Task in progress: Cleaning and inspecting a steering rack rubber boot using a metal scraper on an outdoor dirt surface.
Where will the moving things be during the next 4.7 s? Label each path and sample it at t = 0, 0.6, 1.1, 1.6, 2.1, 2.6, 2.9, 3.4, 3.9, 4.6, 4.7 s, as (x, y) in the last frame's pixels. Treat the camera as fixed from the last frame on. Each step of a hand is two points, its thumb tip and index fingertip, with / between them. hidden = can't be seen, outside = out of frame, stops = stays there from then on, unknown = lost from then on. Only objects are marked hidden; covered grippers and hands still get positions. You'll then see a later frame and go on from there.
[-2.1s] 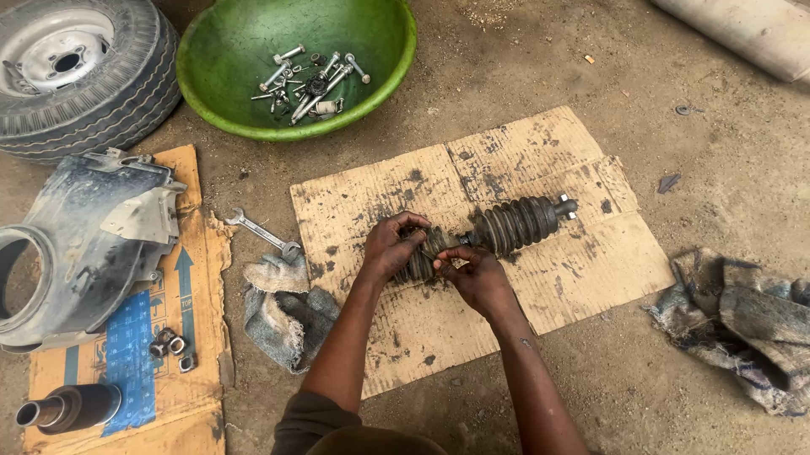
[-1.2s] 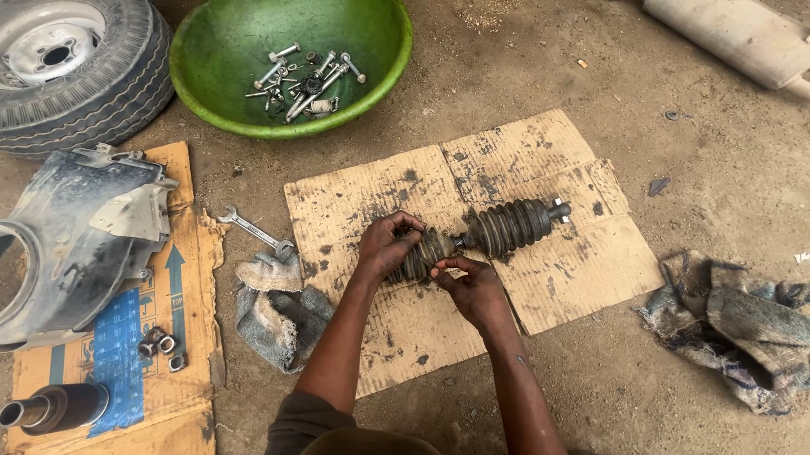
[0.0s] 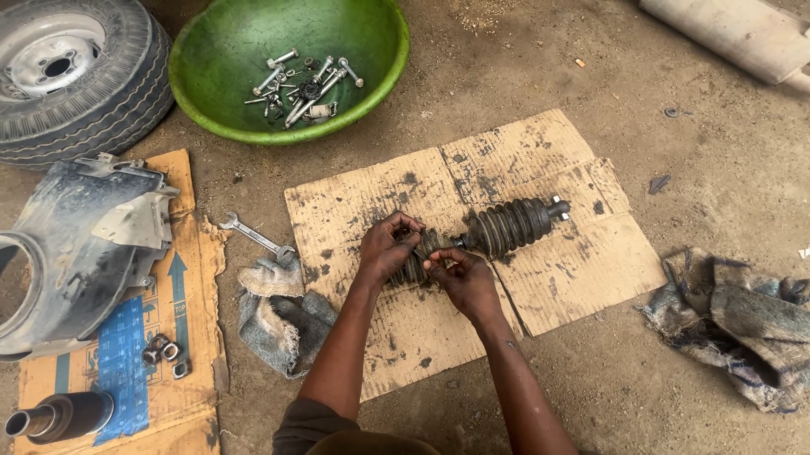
flat metal scraper blade: (420, 254) (417, 253) (423, 255) (421, 254) (427, 262) (442, 258) (434, 257) (422, 272) (418, 269) (411, 254) (413, 257)
left hand: (420, 239)/(418, 232) (418, 239)/(416, 234) (420, 236)/(418, 229) (419, 232)/(415, 229) (425, 237)/(419, 228) (430, 257)/(419, 224) (423, 274)/(417, 224) (421, 295)/(409, 227) stops
right hand: (427, 268)/(432, 261) (422, 264)/(428, 259) (428, 271)/(437, 267) (425, 270)/(436, 259) (434, 279)/(442, 270) (449, 282)/(455, 269) (438, 267)/(442, 263) (428, 284)/(436, 285) (425, 276)/(434, 279) (418, 261)/(427, 269) (420, 265)/(428, 272)

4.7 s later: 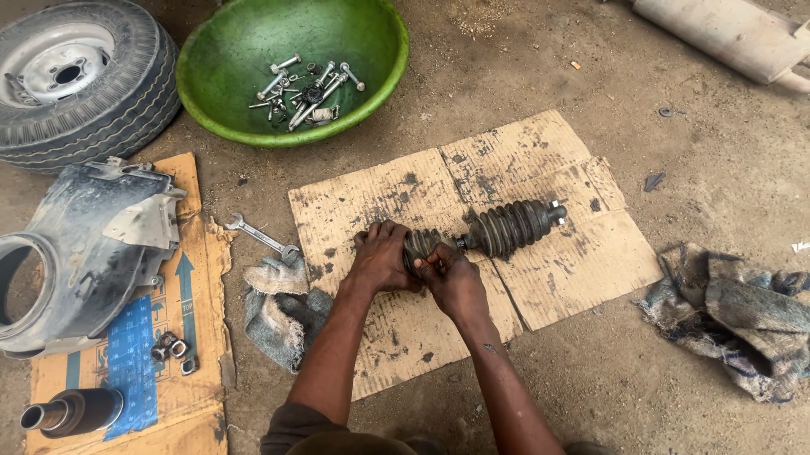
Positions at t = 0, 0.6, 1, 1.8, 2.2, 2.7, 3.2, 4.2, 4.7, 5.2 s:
flat metal scraper blade: (411, 255) (414, 264) (413, 264) (414, 250) (416, 260) (445, 278) (446, 278) (465, 256) (455, 277) (433, 270)
left hand: (416, 297)/(405, 232) (419, 297)/(402, 227) (416, 297)/(401, 229) (414, 289)/(404, 230) (411, 288)/(401, 229) (421, 295)/(404, 229) (420, 295)/(404, 228) (422, 293)/(409, 222) (429, 286)/(414, 226) (428, 284)/(412, 229)
right hand: (418, 264)/(426, 270) (421, 270)/(431, 279) (418, 269)/(430, 279) (415, 262)/(428, 271) (420, 268)/(434, 276) (426, 276)/(436, 285) (425, 275)/(440, 284) (442, 258)/(450, 259) (440, 278)/(444, 283) (436, 278)/(438, 285)

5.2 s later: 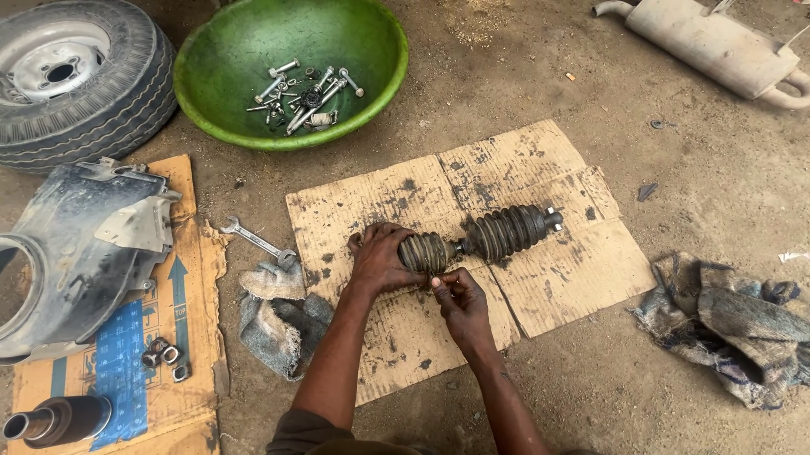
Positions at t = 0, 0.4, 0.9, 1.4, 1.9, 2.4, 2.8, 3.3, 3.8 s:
flat metal scraper blade: (432, 274) (429, 263) (437, 273) (439, 259) (451, 256) (471, 252) (467, 264) (458, 249) (458, 252)
left hand: (426, 288)/(410, 233) (428, 281)/(409, 232) (428, 282)/(411, 230) (427, 283)/(409, 227) (428, 285)/(409, 226) (450, 286)/(430, 227) (444, 285)/(431, 229) (443, 284)/(431, 228) (453, 275)/(429, 230)
right hand: (435, 282)/(437, 289) (434, 272)/(436, 279) (440, 281)/(448, 286) (444, 267)/(448, 275) (452, 262)/(454, 267) (476, 260)/(473, 255) (457, 262)/(459, 258) (461, 257)/(459, 253) (464, 259)/(463, 266)

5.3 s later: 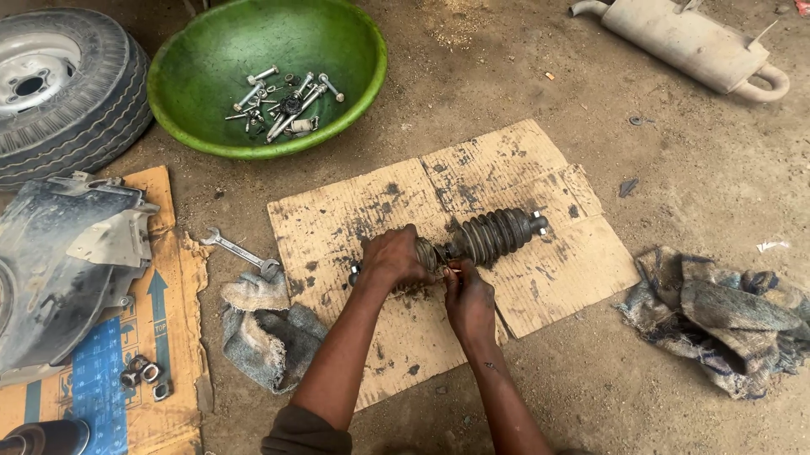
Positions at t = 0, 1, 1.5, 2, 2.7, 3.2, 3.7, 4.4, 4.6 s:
left hand: (432, 286)/(408, 251) (428, 276)/(403, 248) (420, 284)/(411, 234) (433, 288)/(415, 228) (432, 284)/(414, 226) (431, 284)/(410, 230) (431, 276)/(411, 223) (434, 279)/(411, 226) (402, 265)/(409, 230)
right hand: (453, 271)/(451, 272) (458, 261)/(456, 265) (452, 265)/(452, 264) (459, 263)/(463, 258) (458, 265)/(462, 260) (452, 265)/(451, 269) (457, 261)/(454, 266) (464, 265)/(463, 271) (459, 261)/(458, 265)

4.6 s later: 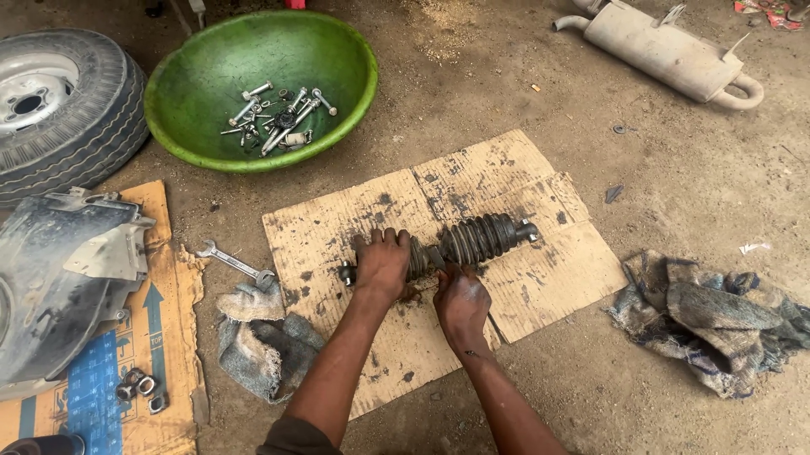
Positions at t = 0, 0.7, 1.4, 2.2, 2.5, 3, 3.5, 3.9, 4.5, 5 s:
left hand: (389, 275)/(395, 241) (402, 290)/(404, 242) (422, 288)/(403, 236) (387, 268)/(410, 234) (410, 294)/(409, 236) (420, 290)/(403, 231) (419, 281)/(402, 233) (420, 285)/(396, 218) (423, 280)/(389, 228) (409, 296)/(400, 242)

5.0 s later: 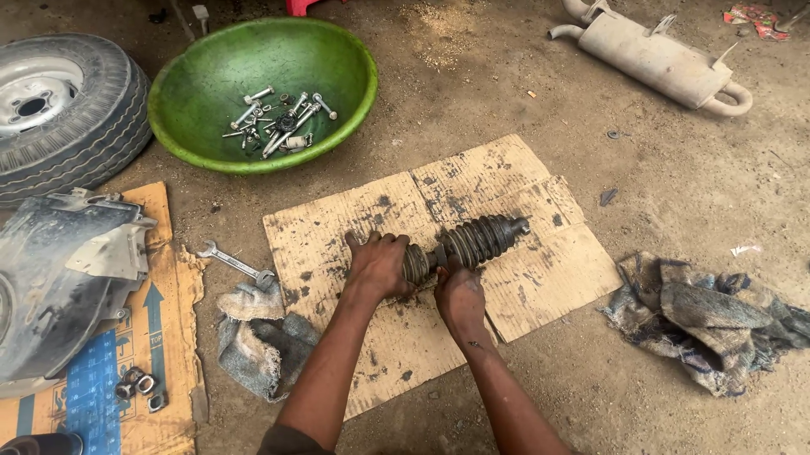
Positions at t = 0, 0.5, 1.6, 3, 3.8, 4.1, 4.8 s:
flat metal scraper blade: (440, 258) (441, 249) (422, 249) (437, 305) (445, 348) stops
small grey and white rag: (262, 343) (262, 343) (262, 343) (237, 338) (243, 218) (495, 326) (367, 259)
left hand: (408, 298)/(399, 245) (422, 304)/(406, 239) (415, 290)/(396, 234) (318, 318)/(281, 302) (185, 231)/(178, 223) (462, 344)/(453, 301) (376, 262)/(381, 252)
right hand: (445, 269)/(445, 267) (449, 263)/(454, 272) (426, 274)/(442, 262) (437, 292)/(433, 291) (407, 273)/(405, 257) (329, 283)/(353, 275) (358, 288)/(374, 276)

